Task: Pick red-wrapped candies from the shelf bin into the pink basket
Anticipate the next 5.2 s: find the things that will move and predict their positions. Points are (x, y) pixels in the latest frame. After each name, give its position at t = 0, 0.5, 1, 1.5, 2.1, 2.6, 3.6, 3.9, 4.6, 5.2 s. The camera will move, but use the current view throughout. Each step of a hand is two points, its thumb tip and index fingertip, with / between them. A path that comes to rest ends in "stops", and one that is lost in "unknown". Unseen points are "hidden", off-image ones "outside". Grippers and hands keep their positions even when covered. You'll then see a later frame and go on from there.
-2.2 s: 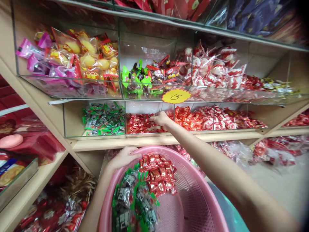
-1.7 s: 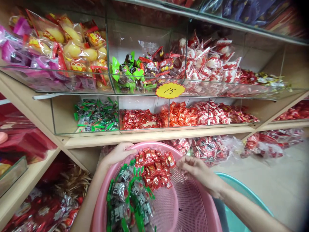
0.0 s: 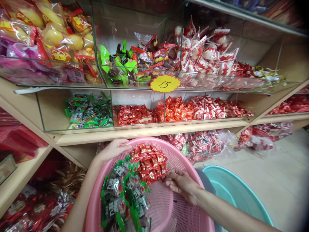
pink plastic basket: (149, 189) (149, 189) (150, 182) (151, 179) (151, 176) (151, 178) (149, 185) stops
red-wrapped candy: hidden hidden hidden hidden (142, 113) (139, 124) (158, 152) (158, 152) (158, 158) (156, 157)
right hand: (168, 172)/(169, 174) (165, 168)/(167, 171) (167, 162)/(172, 170) (142, 119)/(142, 113) (142, 120)/(143, 115) (146, 124)/(142, 122) (161, 157)/(158, 146) (161, 159)/(159, 146) (155, 161)/(158, 153) (149, 163)/(155, 154)

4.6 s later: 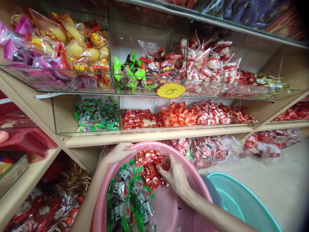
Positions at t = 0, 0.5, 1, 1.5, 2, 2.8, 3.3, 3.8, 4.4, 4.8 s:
pink plastic basket: (155, 191) (156, 191) (156, 188) (156, 183) (155, 180) (155, 180) (157, 182) (157, 186) stops
red-wrapped candy: hidden hidden hidden hidden hidden (133, 115) (145, 124) (161, 146) (168, 166) (166, 168)
right hand: (160, 166)/(163, 158) (155, 167)/(160, 158) (156, 167)/(161, 156) (144, 118)/(138, 117) (128, 118)/(128, 117) (130, 116)/(133, 118) (148, 122)/(147, 124) (166, 147)/(165, 145) (171, 168)/(173, 167) (169, 167)/(171, 168)

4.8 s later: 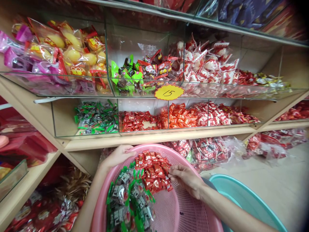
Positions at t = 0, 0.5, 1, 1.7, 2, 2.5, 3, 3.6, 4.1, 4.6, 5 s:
pink plastic basket: (156, 192) (156, 192) (156, 191) (156, 183) (155, 181) (156, 180) (154, 178) (155, 179) stops
right hand: (169, 170)/(171, 171) (166, 167)/(170, 168) (166, 167)/(169, 168) (142, 121)/(141, 120) (134, 126)/(134, 125) (134, 125)/(134, 124) (133, 124)/(133, 123) (135, 118)/(134, 118) (143, 120)/(146, 120) (149, 119)/(148, 119) (146, 122)/(145, 121)

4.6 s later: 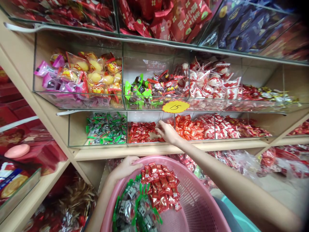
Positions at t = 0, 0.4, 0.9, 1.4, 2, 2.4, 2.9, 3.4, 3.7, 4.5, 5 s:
red-wrapped candy: hidden hidden hidden hidden hidden (136, 136) (135, 134) (161, 153) (169, 163) (164, 164) (159, 164)
right hand: (157, 130)/(156, 130) (153, 132)/(152, 131) (148, 134)/(145, 134) (136, 140)/(135, 141) (132, 144)/(137, 144) (132, 138)/(140, 141) (135, 136)/(137, 135) (166, 154)/(163, 150) (172, 167)/(168, 158) (164, 164)/(167, 159) (158, 162)/(160, 159)

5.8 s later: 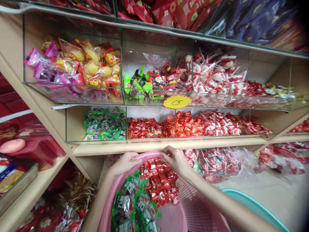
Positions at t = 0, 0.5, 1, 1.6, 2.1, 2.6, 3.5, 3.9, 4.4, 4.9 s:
red-wrapped candy: hidden hidden hidden hidden hidden hidden (145, 129) (146, 129) (156, 137) (161, 158)
right hand: (162, 153)/(162, 155) (145, 137)/(146, 136) (142, 136)/(145, 136) (142, 137)/(143, 135) (149, 124)/(151, 125) (156, 125)/(156, 124) (146, 136)/(145, 133) (145, 128)/(147, 132) (162, 137)/(162, 142) (173, 161)/(168, 158)

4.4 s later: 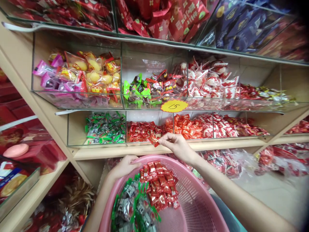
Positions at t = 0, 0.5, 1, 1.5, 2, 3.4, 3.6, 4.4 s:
pink plastic basket: (163, 198) (163, 200) (164, 203) (164, 207) stops
red-wrapped candy: (154, 140) (159, 161) (164, 163) (170, 169) stops
right hand: (160, 140)/(161, 145) (171, 163)/(166, 161) (175, 172)/(169, 165) (176, 171)/(174, 166) (178, 167)/(177, 164) (177, 172)/(173, 168) (176, 171)/(171, 169) (175, 170)/(170, 171)

